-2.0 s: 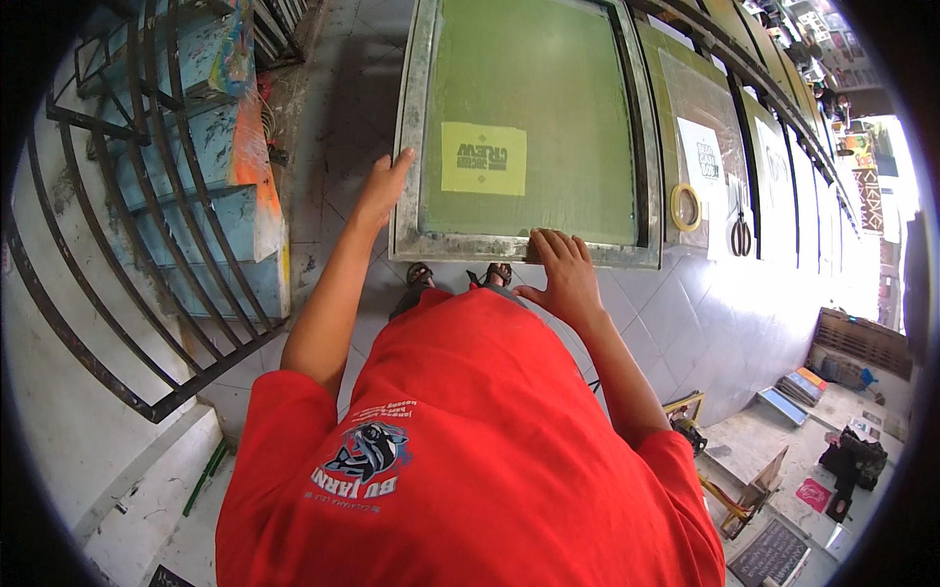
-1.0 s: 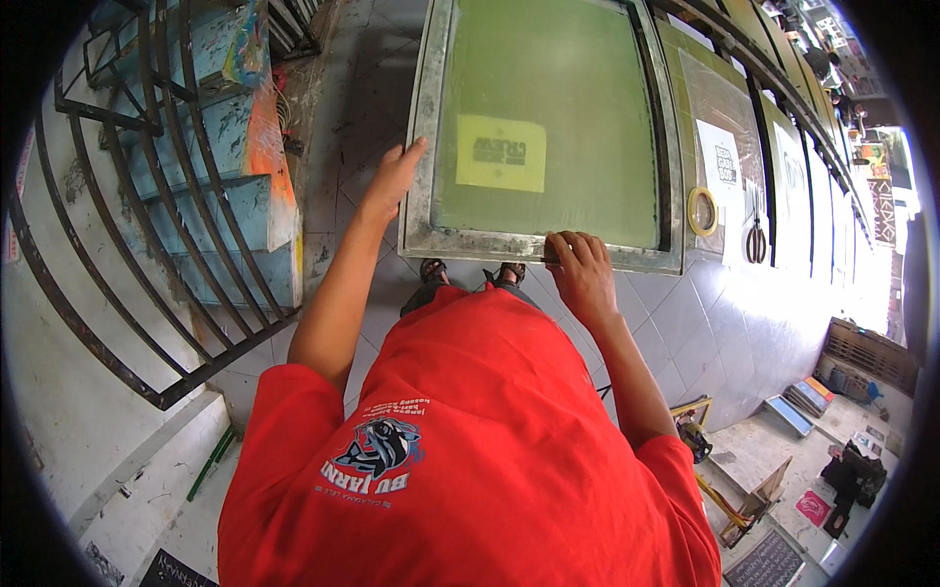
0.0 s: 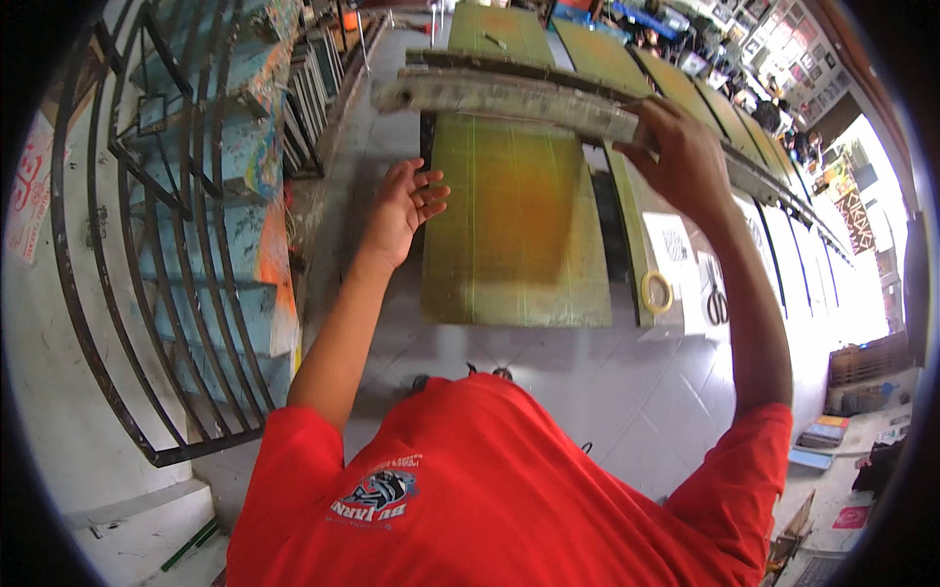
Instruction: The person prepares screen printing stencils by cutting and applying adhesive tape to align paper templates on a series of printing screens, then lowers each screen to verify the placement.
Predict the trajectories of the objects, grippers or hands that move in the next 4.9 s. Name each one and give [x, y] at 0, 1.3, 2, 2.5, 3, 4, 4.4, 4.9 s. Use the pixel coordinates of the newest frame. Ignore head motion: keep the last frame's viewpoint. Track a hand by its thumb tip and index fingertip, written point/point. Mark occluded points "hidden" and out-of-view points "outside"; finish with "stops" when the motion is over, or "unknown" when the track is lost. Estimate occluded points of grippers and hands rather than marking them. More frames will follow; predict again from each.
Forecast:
green mesh printing screen: [511, 125] [552, 42] [367, 70] [367, 54] [387, 87] [104, 159] [187, 135] [223, 182]
left hand: [404, 166]/[419, 163] [355, 71]/outside [252, 144]/[170, 85] [255, 307]/[251, 301] [246, 279]/[264, 262] unknown

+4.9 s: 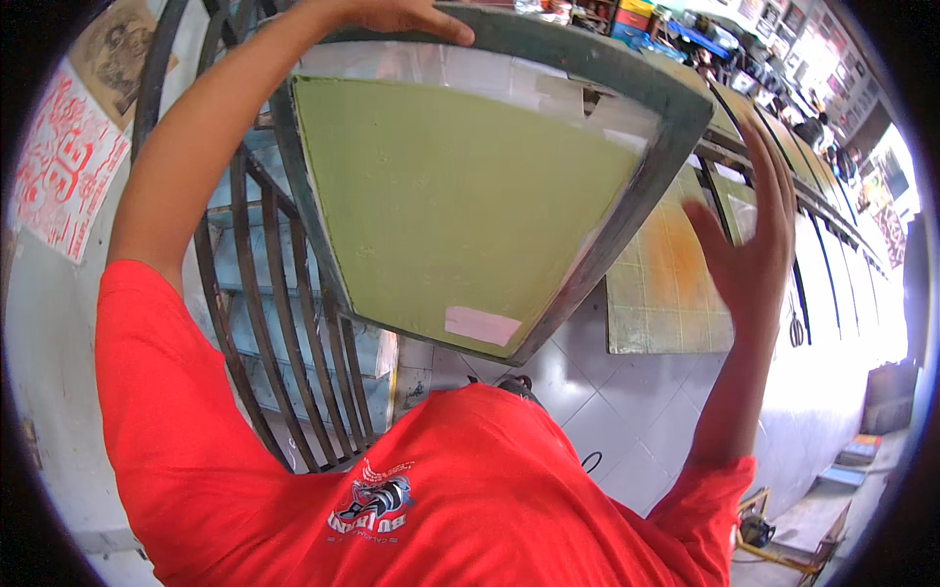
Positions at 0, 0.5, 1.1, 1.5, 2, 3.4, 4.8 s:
green mesh printing screen: [470, 198] [503, 182] [495, 156] [516, 172] [528, 178] hidden hidden
white "BEDA GAJI BOS" paper template: [776, 285] [776, 285] [776, 285] [776, 285] [776, 285] [776, 285] [732, 246]
left hand: [480, 42]/[449, 23] [491, 127]/[502, 102] [394, 345]/[387, 347] [363, 341]/[361, 350] [353, 322]/[352, 330] [747, 258]/[740, 246] [730, 216]/[722, 194]
right hand: [698, 200]/[743, 133] [555, 173]/[575, 178] [519, 175]/[531, 183] [531, 191]/[541, 197] [544, 206]/[552, 203] [712, 424]/[715, 422] [761, 279]/[752, 277]

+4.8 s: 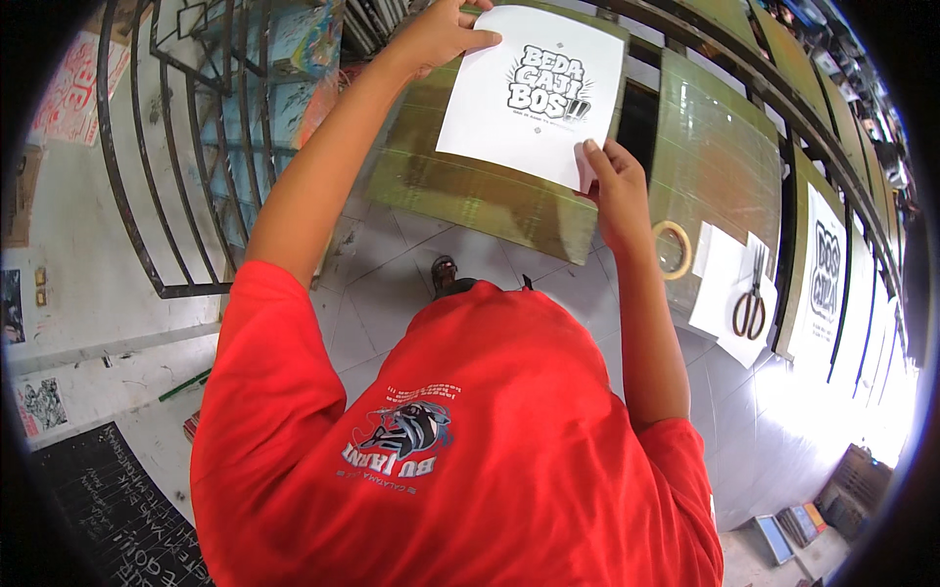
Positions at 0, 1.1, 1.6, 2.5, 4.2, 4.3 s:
white "BEDA GAJI BOS" paper template: [535, 91] [486, 139] [488, 144] [487, 147] [499, 105] [496, 111]
left hand: [488, 38]/[483, 11] [450, 145]/[448, 104] [448, 152]/[448, 114] [448, 155]/[448, 116] [473, 25]/outside [458, 34]/[449, 10]
right hand: [574, 147]/[567, 144] [506, 164]/[522, 164] [505, 174]/[529, 167] [504, 179]/[528, 168] [523, 141]/[524, 148] [522, 143]/[522, 149]

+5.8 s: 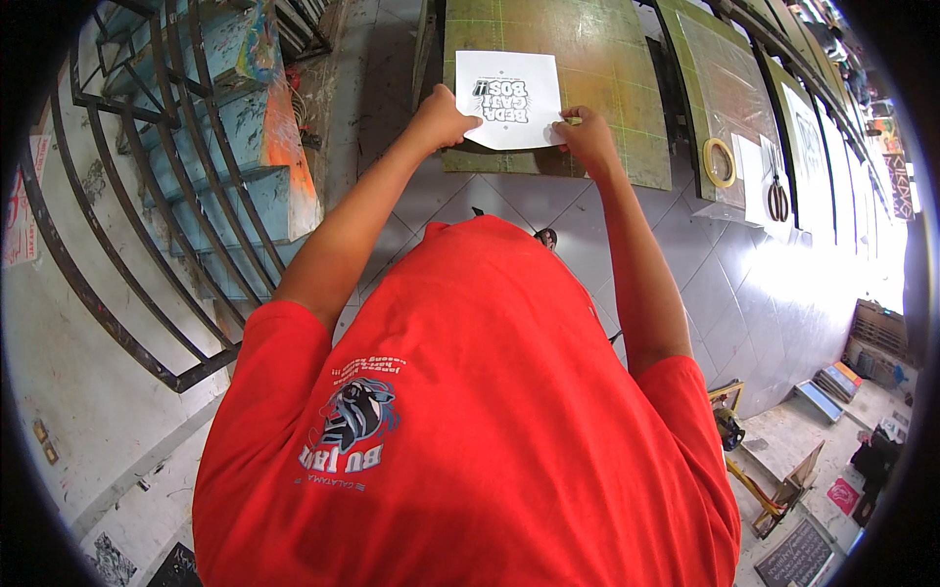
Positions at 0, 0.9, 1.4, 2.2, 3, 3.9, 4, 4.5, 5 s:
left hand: [480, 122]/[454, 106] [480, 117]/[465, 121] [477, 126]/[449, 108] [476, 131]/[446, 112] [475, 127]/[449, 106] [494, 205]/[537, 166] [491, 204]/[535, 167] [478, 200]/[508, 158] [464, 170]/[468, 131]

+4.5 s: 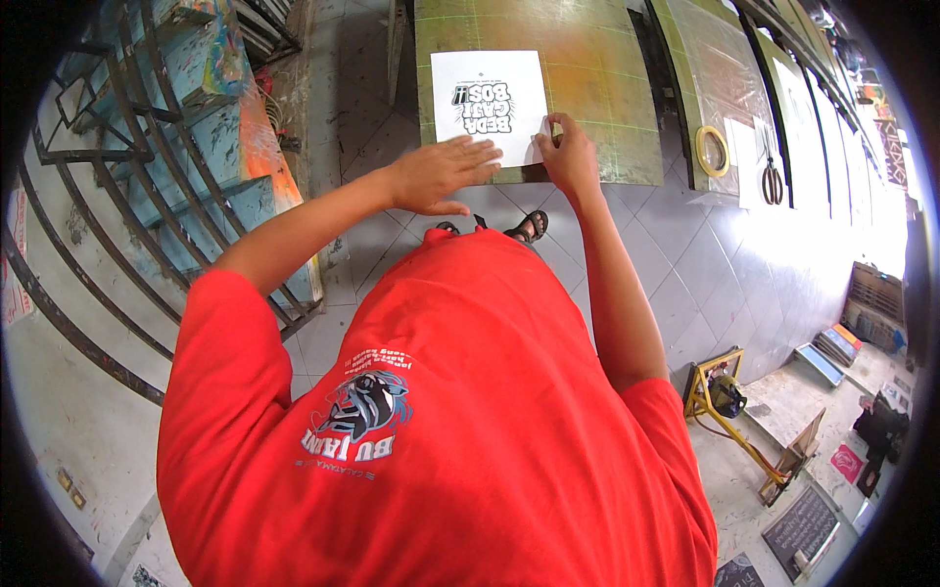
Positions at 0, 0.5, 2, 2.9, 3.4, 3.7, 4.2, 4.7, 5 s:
roll of clear adhesive tape: [711, 151] [711, 151] [711, 151] [706, 149] [728, 158] [742, 159] [751, 166] [745, 187] [726, 217]
left hand: [468, 209]/[495, 162] [450, 178]/[451, 135] [448, 176]/[450, 136] [692, 178]/[697, 162] [704, 166]/[705, 164] [714, 176]/[715, 167] [730, 190]/[730, 182] [721, 201]/[722, 194] [695, 224]/[694, 223]
right hand: [540, 137]/[551, 122] [540, 138]/[550, 121] [576, 149]/[589, 130] [711, 185]/[721, 171] [737, 177]/[739, 156] [738, 181]/[747, 160] [741, 188]/[750, 174] [738, 201]/[746, 189] [724, 225]/[729, 215]

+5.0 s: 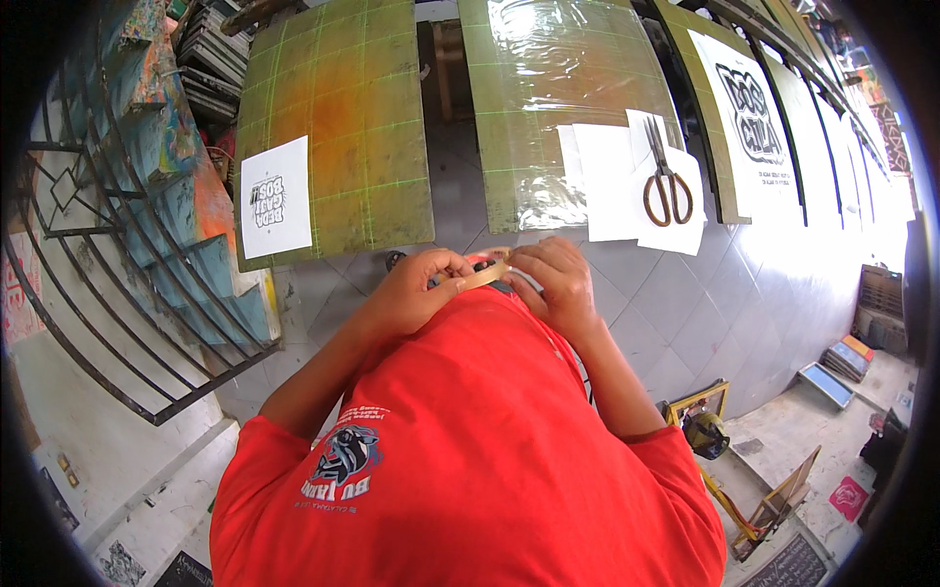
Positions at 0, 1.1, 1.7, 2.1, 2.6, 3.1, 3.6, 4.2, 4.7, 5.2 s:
roll of clear adhesive tape: [482, 270] [440, 301] [307, 329] [258, 350] [260, 352] [269, 359] [272, 355] [264, 358] [279, 399] [476, 478]
left hand: [460, 282]/[466, 279] [441, 309]/[446, 303] [334, 341]/[339, 339] [299, 369]/[296, 365] [301, 369]/[297, 367] [307, 376]/[301, 374] [306, 370]/[301, 368] [295, 358]/[289, 358] [312, 398]/[315, 393] outside
right hand: [512, 276]/[515, 262] [481, 296]/[479, 282] [354, 320]/[341, 302] [310, 350]/[293, 330] [302, 350]/[296, 336] [311, 352]/[307, 340] [312, 341]/[307, 334] [304, 344]/[305, 346] [353, 392]/[358, 392] outside

